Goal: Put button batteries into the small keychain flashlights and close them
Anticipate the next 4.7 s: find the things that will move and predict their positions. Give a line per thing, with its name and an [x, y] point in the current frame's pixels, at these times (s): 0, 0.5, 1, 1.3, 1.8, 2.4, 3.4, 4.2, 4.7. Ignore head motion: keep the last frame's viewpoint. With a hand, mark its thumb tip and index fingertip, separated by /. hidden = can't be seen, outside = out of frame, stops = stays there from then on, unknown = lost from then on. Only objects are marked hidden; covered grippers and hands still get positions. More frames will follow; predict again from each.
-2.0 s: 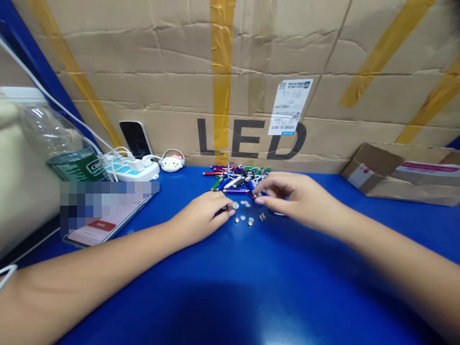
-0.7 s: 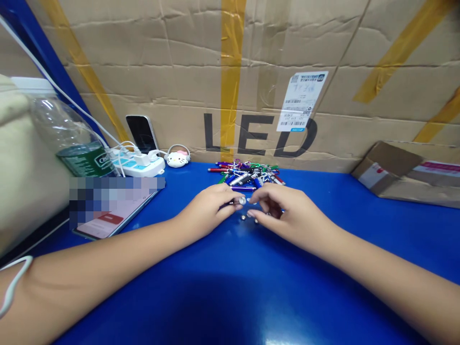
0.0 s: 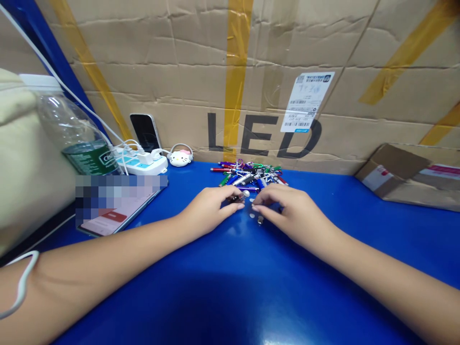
silver button battery: [260, 221] [260, 221] [261, 220] [261, 222] [259, 201] [252, 203] hidden hidden hidden
left hand: [243, 205]/[243, 202] [246, 211]/[248, 208] [243, 205]/[246, 202] [243, 208]/[248, 204] [246, 214]/[251, 210] [247, 213]/[250, 210] [245, 214]/[251, 207] stops
right hand: [257, 206]/[257, 208] [258, 202]/[253, 205] [265, 220]/[262, 219] [263, 223]/[261, 224] [261, 201]/[264, 204] [261, 204]/[258, 209] [254, 211]/[254, 216] [255, 206]/[255, 212] [259, 196]/[254, 200]

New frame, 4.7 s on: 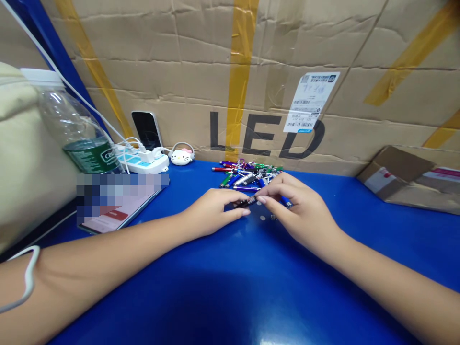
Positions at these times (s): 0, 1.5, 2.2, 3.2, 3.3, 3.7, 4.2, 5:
black keychain flashlight body: [240, 203] [242, 202] [241, 205] [250, 208] [254, 208] [253, 209] [254, 211] [250, 201]
small silver flashlight end cap: [273, 218] [273, 218] [260, 201] [262, 207] [263, 208] [262, 209] [266, 211] [261, 199]
left hand: [248, 212]/[253, 204] [248, 210]/[253, 199] [250, 212]/[259, 203] [247, 207]/[257, 199] [243, 203]/[259, 198] [252, 214]/[263, 207] [251, 212]/[263, 203] [251, 207]/[258, 198]
right hand: [262, 196]/[257, 200] [274, 200]/[276, 199] [265, 199]/[266, 209] [262, 196]/[276, 232] [261, 197]/[275, 231] [265, 204]/[272, 224] [261, 193]/[284, 237] [273, 189]/[280, 217]

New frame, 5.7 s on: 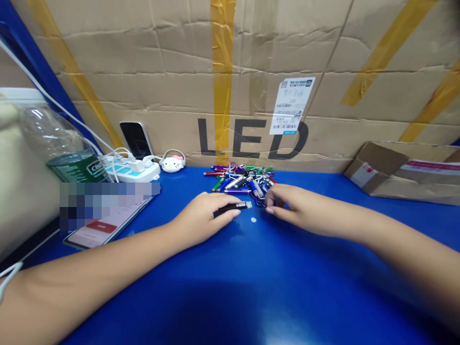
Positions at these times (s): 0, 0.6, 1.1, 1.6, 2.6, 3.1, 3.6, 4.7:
black keychain flashlight body: [229, 207] [232, 210] [233, 208] [236, 205] [239, 205] [240, 208] [238, 204] [235, 199]
small carabiner clip: [264, 201] [251, 207] [252, 198] [246, 201] [253, 194] [251, 196] [249, 195] [252, 202]
left hand: [239, 212]/[245, 204] [239, 213]/[244, 210] [239, 210]/[239, 217] [238, 210]/[243, 210] [241, 211]/[248, 209] [241, 211]/[246, 210] [239, 208]/[243, 208] [229, 202]/[233, 196]
right hand: [267, 207]/[272, 211] [255, 206]/[246, 208] [255, 192]/[248, 190] [251, 200]/[243, 198] [258, 193]/[257, 196] [256, 197]/[252, 197] [254, 196]/[252, 196] [255, 197]/[251, 200]

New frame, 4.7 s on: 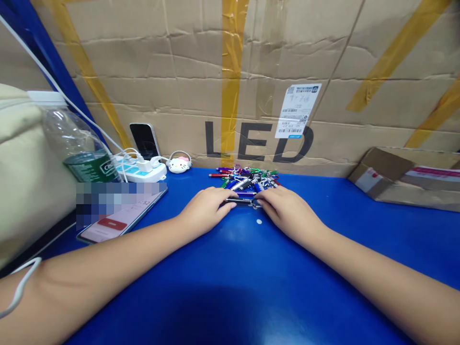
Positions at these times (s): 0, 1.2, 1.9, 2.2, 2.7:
black keychain flashlight body: [241, 201] [245, 204] [249, 199] [259, 203] [259, 203]
small carabiner clip: [257, 204] hidden hidden [274, 210] [274, 210]
right hand: [261, 200]/[257, 202] [255, 205]/[255, 204] [261, 200]/[258, 198] [258, 171]/[256, 168] [240, 173]/[246, 167]

